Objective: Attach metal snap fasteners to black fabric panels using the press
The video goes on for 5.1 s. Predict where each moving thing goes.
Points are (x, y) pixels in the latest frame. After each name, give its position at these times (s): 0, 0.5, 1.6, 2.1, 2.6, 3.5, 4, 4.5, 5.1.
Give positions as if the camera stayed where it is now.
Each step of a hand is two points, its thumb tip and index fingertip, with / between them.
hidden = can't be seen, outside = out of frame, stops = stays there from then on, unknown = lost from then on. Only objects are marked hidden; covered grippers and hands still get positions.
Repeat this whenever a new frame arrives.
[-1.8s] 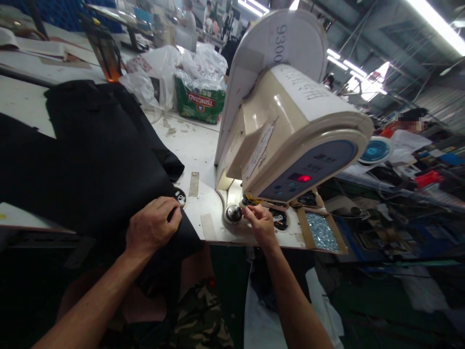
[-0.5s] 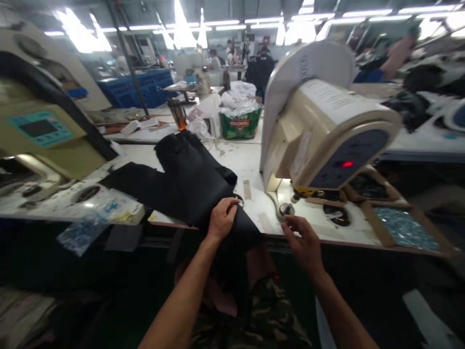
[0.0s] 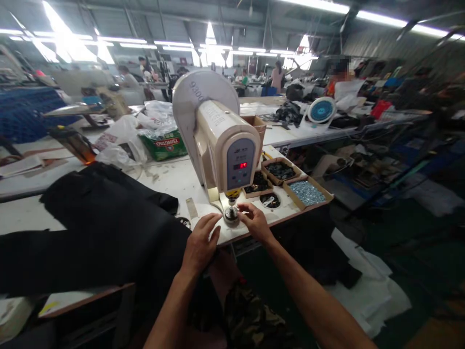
black fabric panel: (138, 238) (138, 238) (138, 238) (138, 238) (138, 238) (148, 242) (167, 257) (180, 256) (193, 240)
black fabric panel: hidden hidden hidden hidden hidden hidden hidden (94, 260) (107, 250)
small metal snap base: (220, 215) (231, 211) stops
left hand: (218, 228)/(223, 217) (229, 222)/(233, 209) (222, 218)/(220, 211) (220, 215)/(220, 213) (220, 216)/(221, 211) (135, 291)/(118, 297) (154, 274)/(159, 263) (135, 240)/(142, 232) (164, 242)/(155, 236)
right hand: (238, 213)/(238, 206) (238, 214)/(237, 206) (261, 185)/(259, 183) (281, 166)/(286, 168) (279, 176)/(282, 175) (206, 268)/(207, 257) (228, 266)/(227, 258) (244, 264)/(227, 268) (264, 270)/(261, 255)

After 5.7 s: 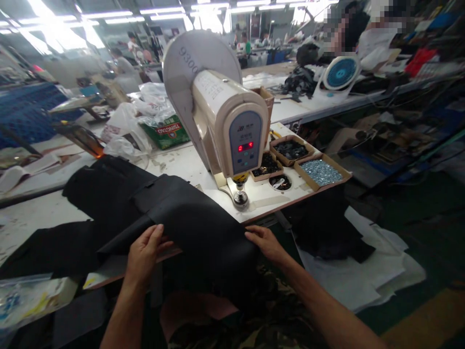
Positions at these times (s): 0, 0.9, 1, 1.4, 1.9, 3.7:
black fabric panel: (200, 225) (199, 219) (202, 219) (182, 231) (215, 211) (196, 205)
black fabric panel: (127, 233) (119, 213) (120, 212) (131, 215) (131, 215) (133, 183)
left hand: (166, 228)/(169, 230) (157, 219)/(151, 203) (154, 216)/(147, 201) (243, 271)/(247, 232) (231, 234)/(229, 223) (176, 203)/(168, 200)
right hand: (245, 234)/(242, 233) (245, 237)/(238, 227) (248, 236)/(240, 225) (243, 265)/(239, 256) (257, 208)/(259, 209) (251, 206)/(253, 210)

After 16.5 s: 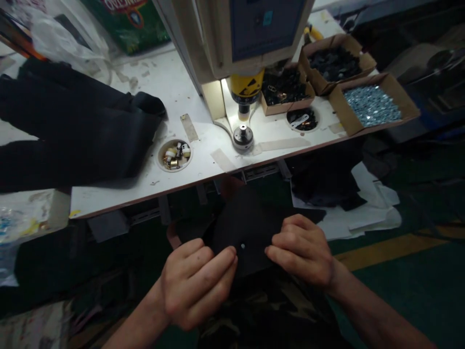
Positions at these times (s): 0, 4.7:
black fabric panel: (240, 233) (145, 164)
left hand: (222, 273)/(245, 273) (128, 150)/(108, 138)
right hand: (273, 252)/(266, 260) (278, 80)/(281, 80)

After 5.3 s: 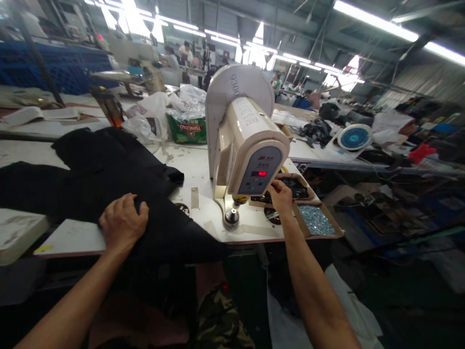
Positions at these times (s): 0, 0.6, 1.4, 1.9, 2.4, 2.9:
small metal snap cap: (270, 184) (236, 209) (240, 209) hidden hidden hidden
right hand: (267, 185)/(267, 183) (236, 211)/(246, 206) (240, 208)/(246, 202) (246, 211)/(253, 196) (311, 218)/(313, 218) (317, 214)/(316, 212)

